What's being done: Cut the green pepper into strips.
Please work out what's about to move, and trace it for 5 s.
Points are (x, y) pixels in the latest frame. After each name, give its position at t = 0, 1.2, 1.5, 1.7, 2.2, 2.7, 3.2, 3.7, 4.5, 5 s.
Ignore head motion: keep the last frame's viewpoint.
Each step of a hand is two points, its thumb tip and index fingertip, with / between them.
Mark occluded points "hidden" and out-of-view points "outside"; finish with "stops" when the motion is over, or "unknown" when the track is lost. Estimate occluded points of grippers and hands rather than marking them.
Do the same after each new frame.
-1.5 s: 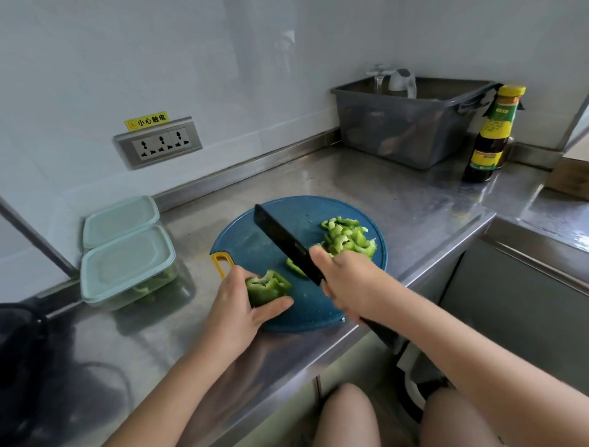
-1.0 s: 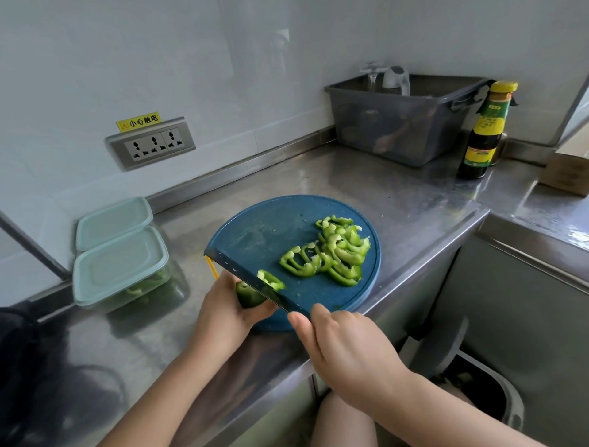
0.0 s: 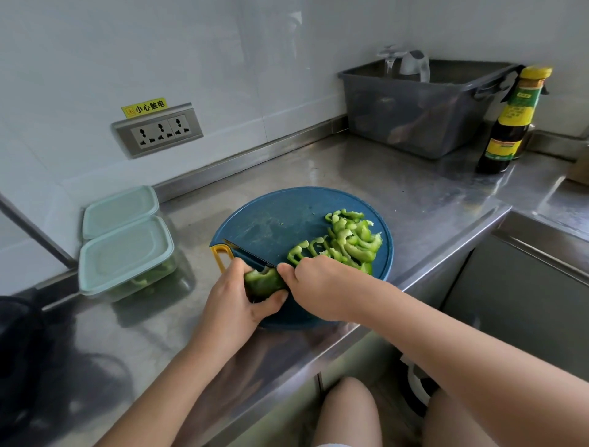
black kitchen knife: (265, 264) (277, 276) (277, 292) (279, 295) (271, 278) (295, 264) (318, 251) (278, 297) (270, 285) (285, 290)
green pepper: (263, 282) (254, 275) (250, 278) (247, 281) (251, 279) (251, 284) (260, 274) (258, 279) stops
left hand: (286, 291)/(253, 282) (272, 281)/(260, 274) (277, 285)/(266, 279) (271, 288)/(263, 276) (270, 283)/(260, 270) (283, 291)/(262, 279) (275, 299)/(259, 263) (285, 300)/(253, 267) (283, 295)/(254, 266) (283, 291)/(250, 274)
right hand: (290, 269)/(277, 256) (286, 284)/(321, 321) (286, 311)/(314, 327) (288, 288)/(318, 324) (272, 287)/(304, 315) (276, 270)/(271, 257) (312, 224)/(322, 265) (293, 292)/(325, 331) (269, 287)/(305, 316) (286, 292)/(321, 323)

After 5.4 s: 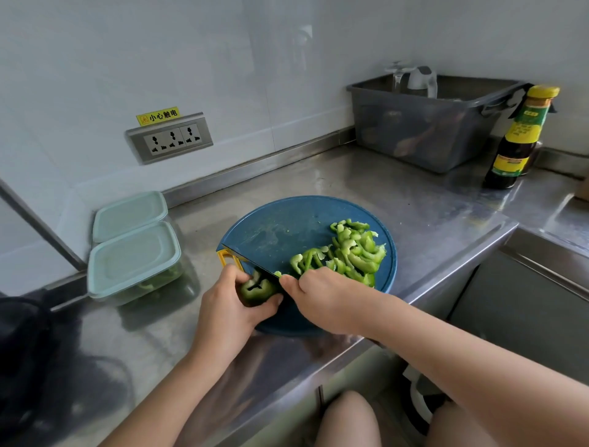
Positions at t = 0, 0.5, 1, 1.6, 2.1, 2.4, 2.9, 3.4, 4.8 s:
black kitchen knife: (274, 279) (312, 265) (284, 298) (288, 307) (289, 301) (278, 291) (279, 270) (284, 287) (275, 288)
left hand: (282, 300)/(250, 289) (282, 305)/(258, 282) (287, 308)/(257, 284) (285, 309)/(265, 283) (285, 303)/(263, 279) (281, 299)/(259, 282) (278, 298)/(263, 280) (290, 304)/(263, 275) (277, 293)/(264, 290)
right hand: (286, 270)/(298, 296) (302, 244)/(319, 276) (292, 306)/(328, 336) (287, 323)/(319, 343) (291, 306)/(325, 340) (281, 295)/(308, 327) (289, 267)/(290, 274) (291, 291)/(326, 331) (278, 298)/(309, 331)

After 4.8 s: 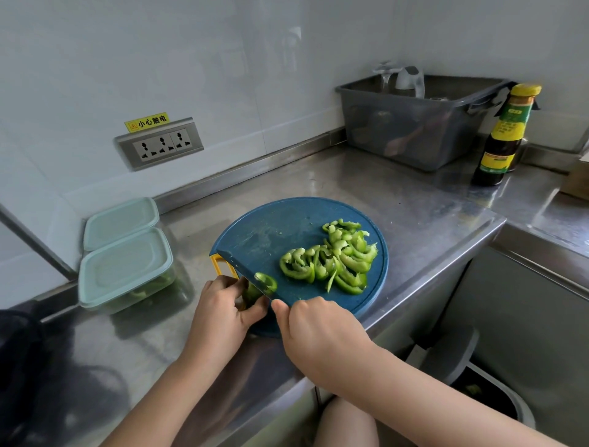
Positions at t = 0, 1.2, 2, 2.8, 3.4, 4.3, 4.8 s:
black kitchen knife: (267, 292) (297, 294) (272, 306) (269, 304) (273, 302) (279, 300) (272, 315)
left hand: (269, 297)/(257, 293) (276, 314)/(249, 280) (270, 307)/(251, 295) (263, 301)/(254, 292) (266, 303)/(255, 303) (260, 299)/(249, 287) (246, 296)/(241, 295)
right hand: (270, 301)/(301, 334) (295, 275)/(301, 329) (275, 308)/(310, 346) (267, 309)/(296, 350) (269, 281)/(273, 299) (279, 289)/(317, 332) (272, 324)/(304, 359)

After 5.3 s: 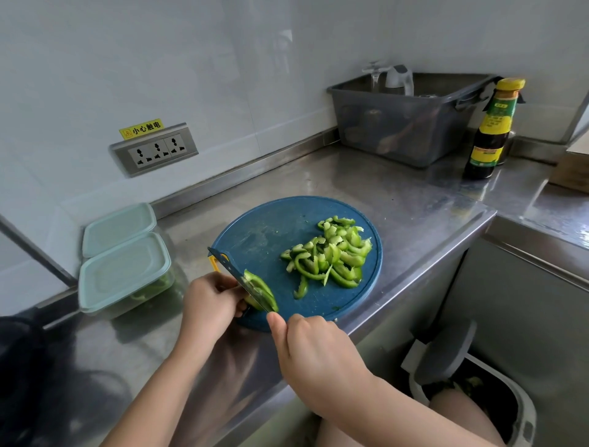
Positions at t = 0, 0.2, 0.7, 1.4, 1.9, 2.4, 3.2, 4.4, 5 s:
black kitchen knife: (263, 304) (263, 306) (257, 291) (294, 269) (279, 287) (258, 302) (251, 280) (265, 277) (271, 297)
green pepper: (257, 293) (257, 293) (258, 290) (245, 285) (256, 287) (254, 292) (249, 288) (254, 292) (261, 293)
left hand: (240, 289)/(242, 292) (238, 290)/(244, 291) (240, 291)/(245, 289) (238, 279)/(229, 275) (246, 286)/(237, 284) (244, 287)/(234, 289) (240, 288)/(235, 289) (242, 287)/(237, 285) (252, 289)/(243, 291)
right hand: (264, 316)/(297, 348) (258, 318)/(291, 350) (259, 297)/(285, 337) (280, 248)/(297, 280) (280, 281)/(310, 326) (260, 315)/(292, 343) (271, 288)/(262, 272) (277, 271)/(277, 291) (280, 292)/(306, 336)

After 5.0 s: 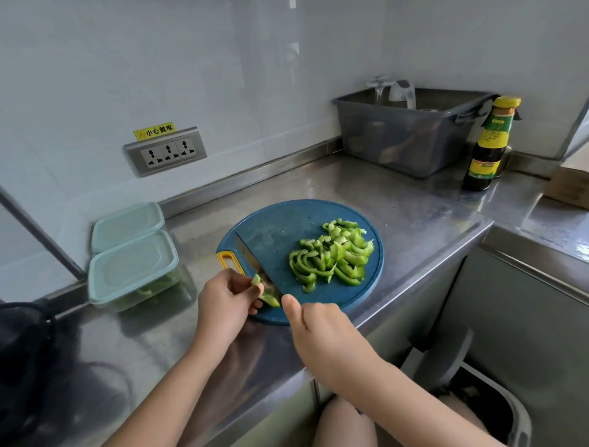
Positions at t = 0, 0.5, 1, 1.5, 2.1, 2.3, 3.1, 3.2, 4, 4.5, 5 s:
black kitchen knife: (278, 292) (270, 303) (262, 289) (288, 281) (313, 281) (310, 279) (297, 279) (295, 278) (279, 253) (306, 278) (305, 290)
green pepper: (265, 291) (265, 292) (261, 285) (262, 287) (290, 275) (292, 277) (292, 280) (293, 281) (280, 265) (291, 282) (290, 284)
left hand: (257, 287)/(249, 289) (254, 290)/(251, 290) (252, 292)/(249, 291) (259, 280)/(255, 280) (285, 265)/(279, 270) (287, 266)/(281, 271) (287, 268)/(282, 273) (288, 267)/(284, 271) (278, 268)/(279, 276) (287, 272)/(281, 276) (284, 271)/(284, 284)
right hand: (286, 289)/(310, 330) (269, 311)/(297, 340) (275, 295)/(283, 313) (298, 281)/(299, 293) (316, 263)/(324, 309) (310, 267)/(325, 311) (301, 285)/(323, 324) (298, 286)/(320, 325) (298, 263)/(296, 257) (311, 262)/(316, 299) (322, 278)/(317, 302)

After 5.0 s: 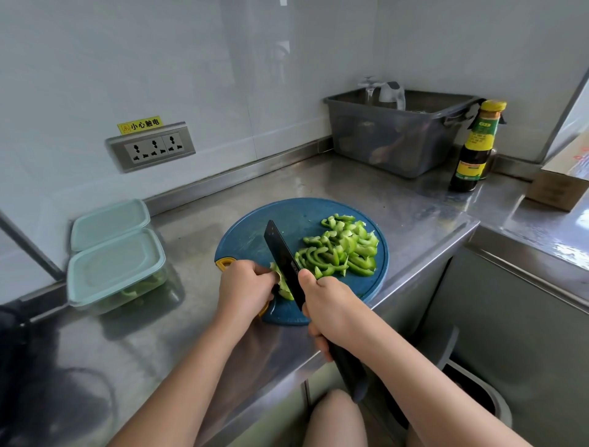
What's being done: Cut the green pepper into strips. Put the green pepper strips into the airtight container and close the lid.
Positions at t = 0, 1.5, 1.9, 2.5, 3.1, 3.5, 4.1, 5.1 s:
black kitchen knife: (298, 289) hidden (298, 273) (319, 187) (352, 186) (343, 195) (350, 194) (350, 194)
green pepper: (282, 284) (273, 286) (276, 286) (278, 272) stops
clear container with mint-green lid: (109, 225) (109, 225) (109, 225) (109, 225) (109, 225) (93, 223) (147, 189) (217, 188)
clear container with mint-green lid and green vegetables inside: (119, 272) (119, 272) (119, 272) (119, 272) (119, 272) (119, 272) (119, 272) (110, 229)
left hand: (276, 271)/(276, 284) (269, 275)/(270, 278) (276, 274)/(273, 281) (246, 235)/(250, 230) (247, 269)/(248, 260) (162, 218)/(148, 208) (159, 195)/(150, 195) (134, 220)/(114, 200)

